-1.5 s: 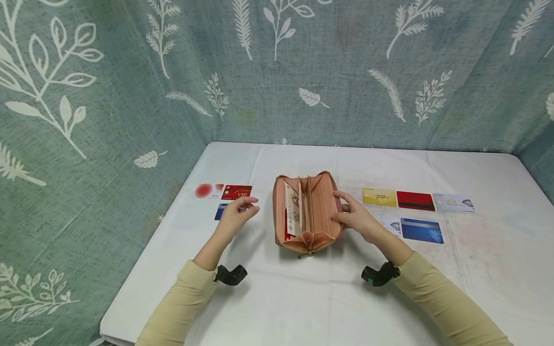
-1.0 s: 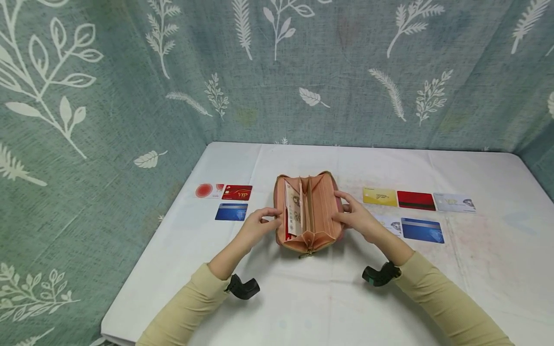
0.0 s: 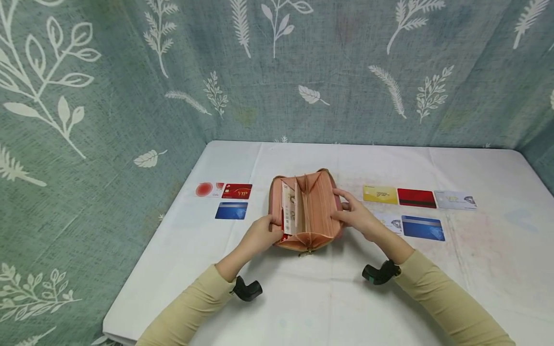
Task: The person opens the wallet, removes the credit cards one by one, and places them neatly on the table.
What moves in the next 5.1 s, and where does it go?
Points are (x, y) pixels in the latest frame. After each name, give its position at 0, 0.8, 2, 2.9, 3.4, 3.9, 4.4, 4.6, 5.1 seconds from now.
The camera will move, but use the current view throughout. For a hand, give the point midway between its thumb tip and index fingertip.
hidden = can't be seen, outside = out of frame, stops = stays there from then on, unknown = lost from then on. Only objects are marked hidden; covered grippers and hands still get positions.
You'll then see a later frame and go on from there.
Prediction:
red VIP card: (284, 225) (283, 226) (279, 223) (274, 219) (273, 218) (269, 212) (266, 209) (267, 207) (263, 203)
left hand: (272, 229) (272, 231) (266, 228) (258, 220) (260, 220) (252, 210) (248, 205) (246, 205) (237, 199)

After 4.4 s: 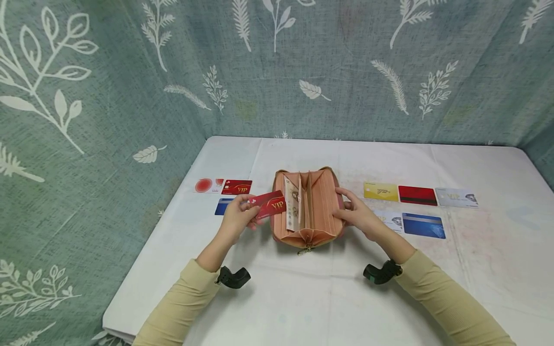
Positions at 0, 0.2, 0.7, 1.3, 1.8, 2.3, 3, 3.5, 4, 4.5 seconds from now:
red VIP card: (267, 206) (267, 204) (263, 200) (218, 191) (203, 198) (200, 202) stops
left hand: (248, 202) (246, 202) (237, 196) (193, 187) (178, 194) (176, 198) (177, 205) (180, 203) stops

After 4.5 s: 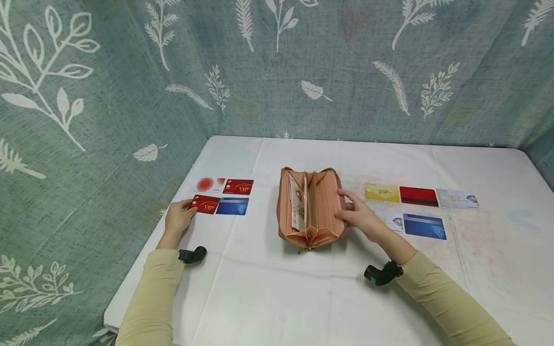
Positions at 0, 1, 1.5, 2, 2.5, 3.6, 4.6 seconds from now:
left hand: (183, 203) (185, 206) (184, 198) (190, 190) (213, 187) (272, 191) (275, 200)

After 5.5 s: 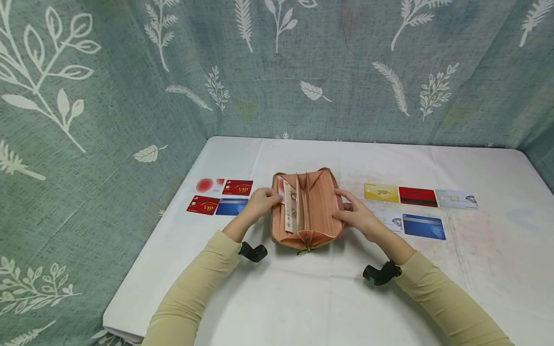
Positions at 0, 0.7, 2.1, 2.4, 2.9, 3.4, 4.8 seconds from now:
white card with red circles: (281, 191) (280, 189) (264, 175) (270, 182) (283, 191) (283, 192) (248, 194)
left hand: (269, 201) (266, 197) (252, 192) (248, 192) (257, 190) (263, 197) (229, 186)

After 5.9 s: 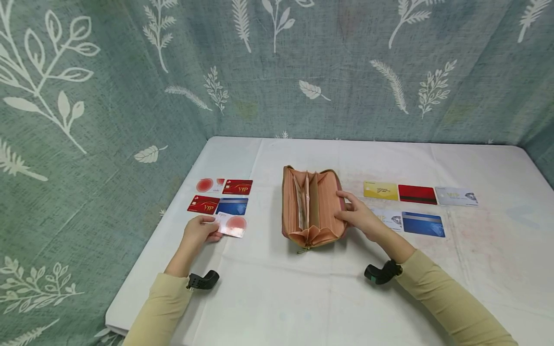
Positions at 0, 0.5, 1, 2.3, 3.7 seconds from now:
left hand: (208, 221) (204, 231) (203, 232) (257, 201) (307, 203)
right hand: (324, 202) (324, 202) (324, 203) (332, 204) (332, 214)

